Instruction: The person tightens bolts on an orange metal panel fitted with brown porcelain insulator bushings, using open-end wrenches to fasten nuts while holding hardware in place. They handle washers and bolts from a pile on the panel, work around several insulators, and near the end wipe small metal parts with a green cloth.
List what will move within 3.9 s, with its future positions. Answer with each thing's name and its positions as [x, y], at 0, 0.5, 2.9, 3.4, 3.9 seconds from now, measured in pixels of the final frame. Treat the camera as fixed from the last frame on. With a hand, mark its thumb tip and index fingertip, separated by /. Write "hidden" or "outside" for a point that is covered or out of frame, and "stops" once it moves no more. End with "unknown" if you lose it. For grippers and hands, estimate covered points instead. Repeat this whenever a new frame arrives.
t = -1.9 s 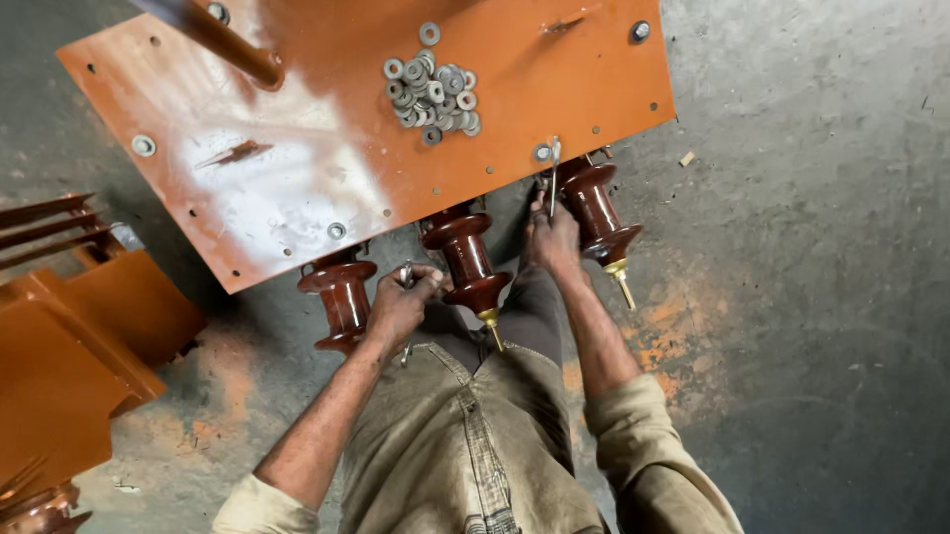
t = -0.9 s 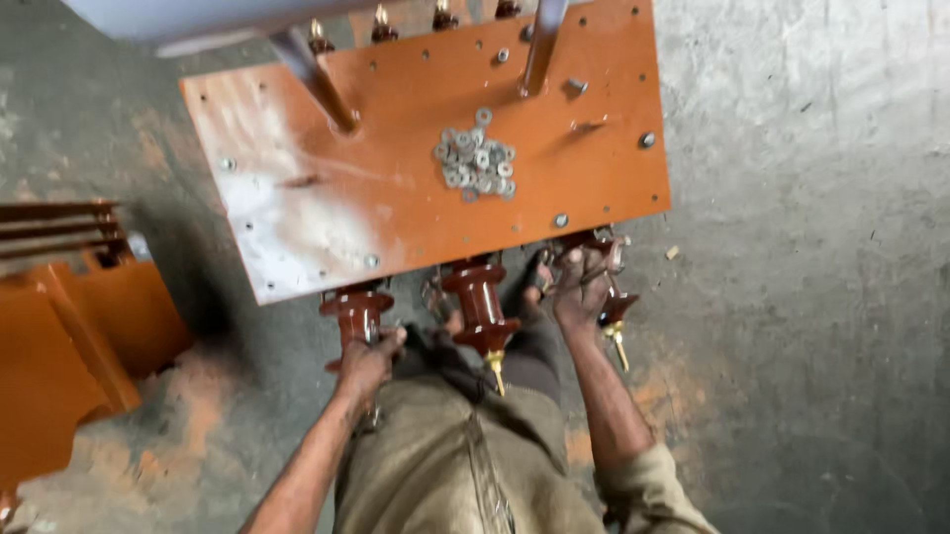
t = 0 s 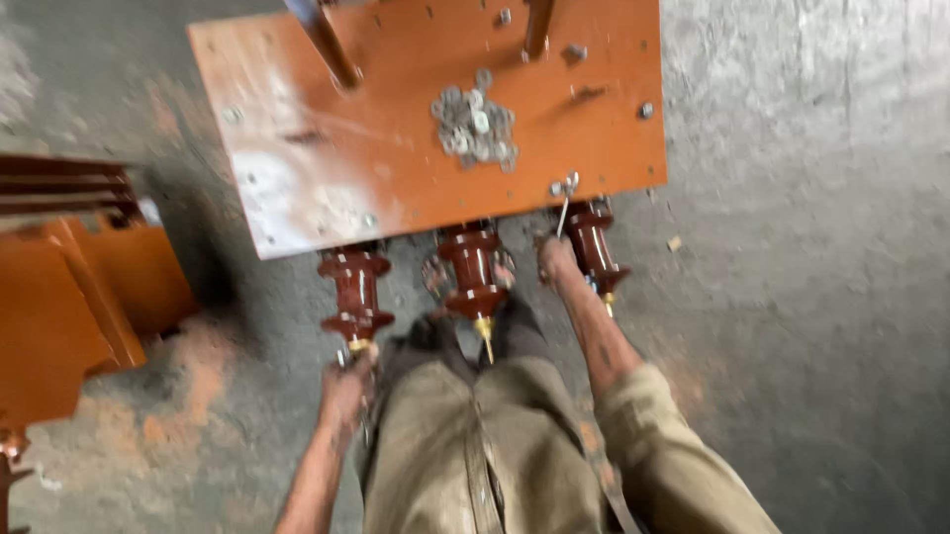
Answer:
steel combination wrench with ring end: [352, 392] [362, 411] hidden hidden hidden
left hand: [370, 346]/[370, 359] [381, 364]/[381, 373] unknown

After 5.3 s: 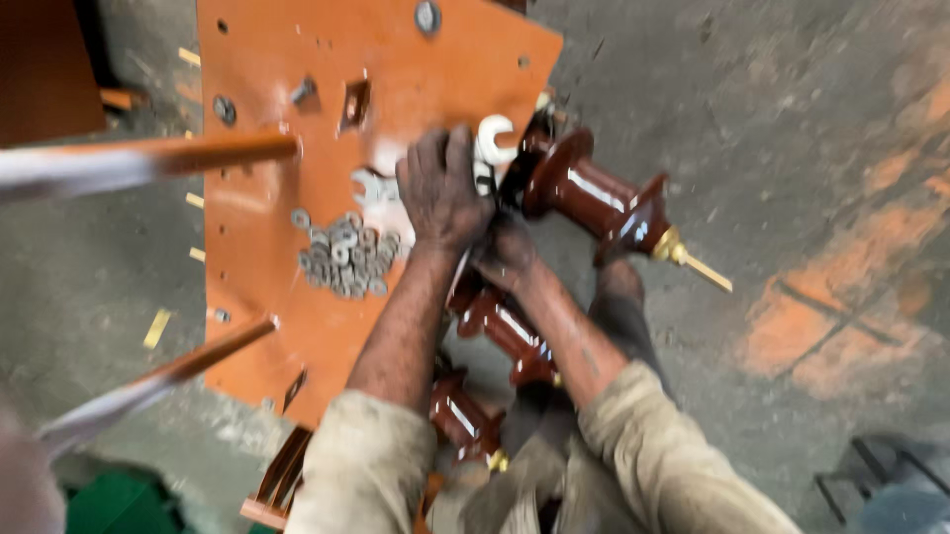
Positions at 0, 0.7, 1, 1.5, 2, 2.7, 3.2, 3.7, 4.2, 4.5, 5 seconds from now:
steel combination wrench with ring end: [408, 185] [412, 184] [409, 188] [409, 189] [408, 189] [497, 338] [571, 323] [555, 253] [558, 237] [578, 218] [583, 197]
steel double open-end wrench: [482, 185] [476, 187] [476, 190] [477, 193] [482, 194] [521, 307] [599, 281] [654, 119] [552, 104] [509, 122] [540, 186]
left hand: [487, 164]/[462, 120] [483, 162]/[464, 128] [473, 169]/[461, 130] [476, 170]/[462, 134] [477, 181]/[470, 131] [501, 291]/[517, 266] [548, 288]/[543, 258] [532, 218]/[531, 205] [533, 196]/[532, 181] [524, 199]/[521, 186] [552, 172]/[544, 159]
right hand: [469, 197]/[459, 181] [471, 195]/[464, 185] [474, 192]/[463, 187] [462, 198]/[455, 191] [468, 192]/[449, 186] [546, 342]/[534, 299] [614, 313]/[619, 301] [631, 46]/[619, 77] [553, 100]/[543, 105] [507, 109]/[503, 111] [528, 191]/[550, 198]

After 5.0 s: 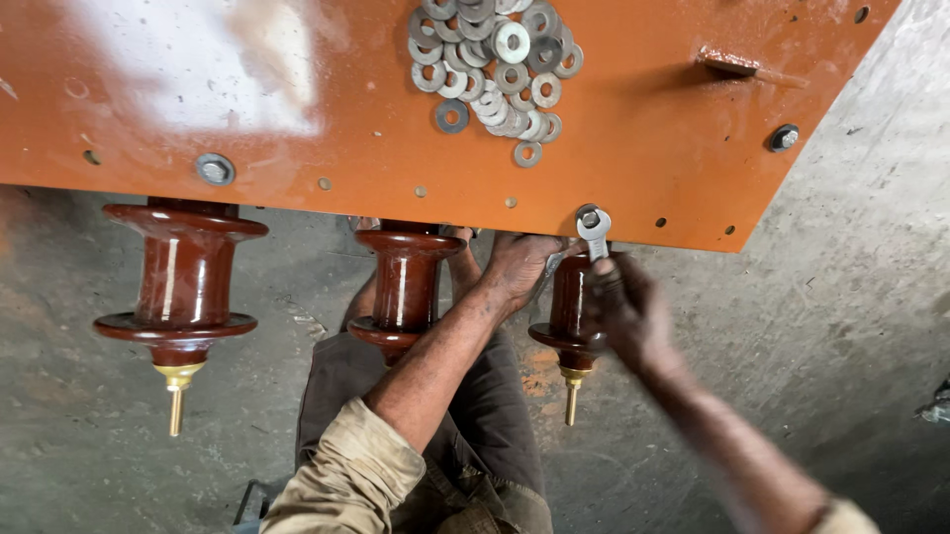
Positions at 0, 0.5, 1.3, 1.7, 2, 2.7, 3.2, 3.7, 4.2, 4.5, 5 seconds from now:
steel combination wrench with ring end: [548, 271] [539, 267] [543, 262] [544, 250] [544, 262] [535, 269] [534, 257] [540, 235] [542, 261] [541, 267] [542, 245]
steel double open-end wrench: [600, 263] [510, 330] [635, 238] [556, 269] [661, 254] [626, 176] [629, 189] [558, 236] [651, 228] [644, 188] [570, 251]
left hand: [565, 237]/[564, 219] [560, 241]/[563, 218] [553, 230]/[572, 211] [547, 226]/[567, 200] [542, 244]/[550, 204] [543, 244]/[564, 210] [534, 190]/[562, 179] [557, 163]/[592, 165] [540, 198]/[563, 185] [540, 206]/[558, 190] [554, 171]/[588, 184]
right hand: [596, 257]/[579, 269] [532, 392]/[517, 318] [620, 245]/[617, 231] [543, 293]/[530, 290] [672, 262]/[677, 245] [656, 155]/[661, 159] [621, 176]/[649, 172] [527, 279]/[541, 274] [682, 244]/[691, 228] [665, 181]/[683, 165] [551, 289]/[578, 274]

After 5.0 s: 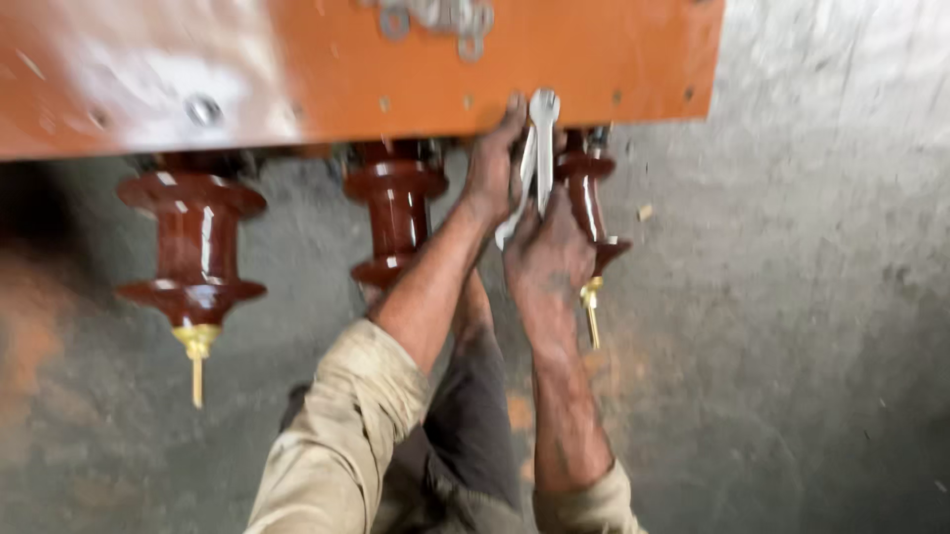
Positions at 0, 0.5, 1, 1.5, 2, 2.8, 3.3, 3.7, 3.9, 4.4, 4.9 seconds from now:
steel combination wrench with ring end: [522, 181] [521, 191] [522, 192] [523, 177] [519, 190] [522, 188] [526, 161] [521, 185] [520, 188] [519, 190] [517, 180]
steel double open-end wrench: [545, 168] [619, 143] [590, 97] [588, 138] [615, 172] [590, 89] [549, 154] [642, 142] [606, 96] [587, 86] [593, 107]
left hand: [512, 102]/[549, 113] [507, 127]/[531, 121] [509, 133]/[517, 125] [509, 107]/[536, 104] [504, 122]/[529, 118] [516, 118]/[531, 107] [523, 84]/[550, 87] [513, 114]/[535, 112] [507, 131]/[522, 127] [503, 129]/[525, 125] [504, 107]/[529, 106]
right hand: [538, 210]/[559, 189] [640, 153]/[654, 138] [609, 82]/[620, 61] [611, 131]/[613, 142] [622, 183]/[637, 164] [604, 76]/[632, 60] [541, 203]/[557, 200] [653, 137]/[666, 125] [630, 81]/[645, 62] [608, 73]/[624, 44] [599, 96]/[617, 102]

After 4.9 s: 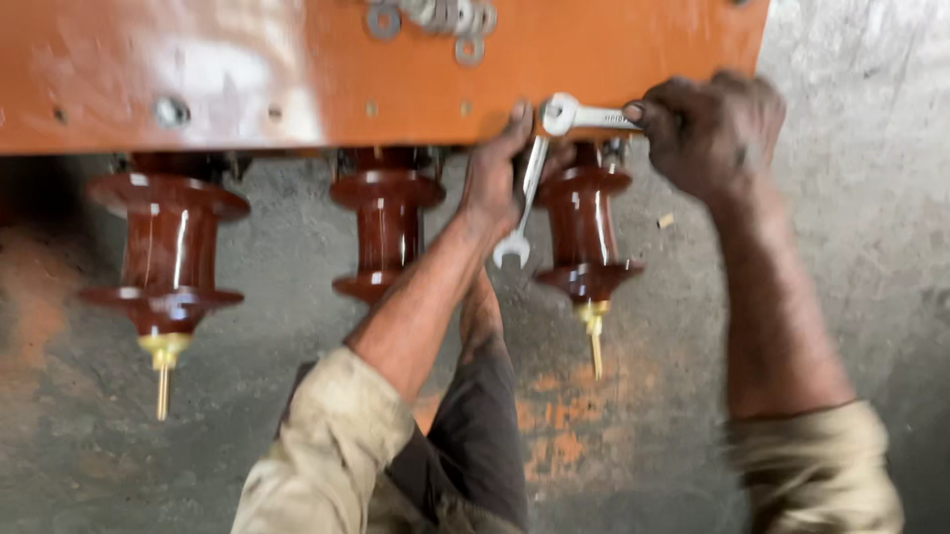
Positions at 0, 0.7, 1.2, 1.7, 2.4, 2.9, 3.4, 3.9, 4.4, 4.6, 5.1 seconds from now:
steel combination wrench with ring end: [528, 193] [524, 204] [522, 206] [528, 176] [518, 213] [513, 217] [516, 184] [516, 198] [511, 206] [507, 216] [508, 185]
steel double open-end wrench: [616, 119] [639, 158] [603, 105] [565, 158] [609, 146] [595, 101] [609, 151] [598, 203] [601, 103] [586, 97] [605, 107]
left hand: [518, 114]/[546, 112] [508, 140]/[536, 135] [513, 135]/[535, 126] [522, 89]/[555, 91] [512, 142]/[539, 145] [526, 155]/[526, 153] [533, 107]/[533, 98] [502, 110]/[518, 105] [513, 152]/[518, 145] [528, 158]/[518, 149] [529, 114]/[533, 113]
right hand: [623, 107]/[644, 114] [650, 158]/[666, 141] [619, 87]/[634, 66] [561, 203]/[584, 203] [649, 140]/[655, 122] [612, 86]/[640, 71] [579, 146]/[618, 127] [612, 221]/[617, 220] [620, 97]/[645, 70] [597, 71]/[611, 59] [585, 119]/[615, 102]

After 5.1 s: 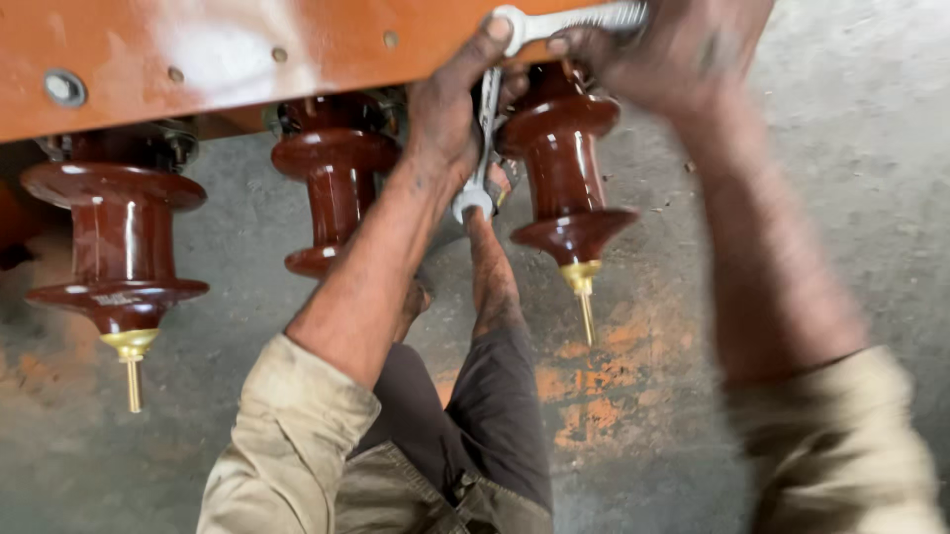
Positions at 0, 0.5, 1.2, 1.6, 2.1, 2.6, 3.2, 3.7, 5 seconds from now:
steel combination wrench with ring end: [485, 131] [490, 137] [486, 157] [488, 127] [493, 130] [486, 148] [491, 130] [491, 125] [490, 149]
steel double open-end wrench: [586, 18] [538, 125] [580, 82] [577, 54] [531, 112] [591, 73] [588, 45] [530, 99] [603, 79]
left hand: [494, 39]/[504, 40] [467, 37]/[498, 37] [478, 85]/[501, 83] [479, 22]/[511, 31] [477, 26]/[507, 29] [466, 82]/[499, 83] [508, 39]/[512, 34] [499, 19]/[515, 13] [470, 79]/[488, 77]
right hand: [563, 37]/[599, 10] [553, 175]/[563, 184] [597, 53]/[611, 49] [593, 63]/[618, 73] [542, 163]/[565, 140] [624, 67]/[650, 49] [592, 71]/[610, 37] [532, 149]/[552, 148] [628, 93]/[643, 62]

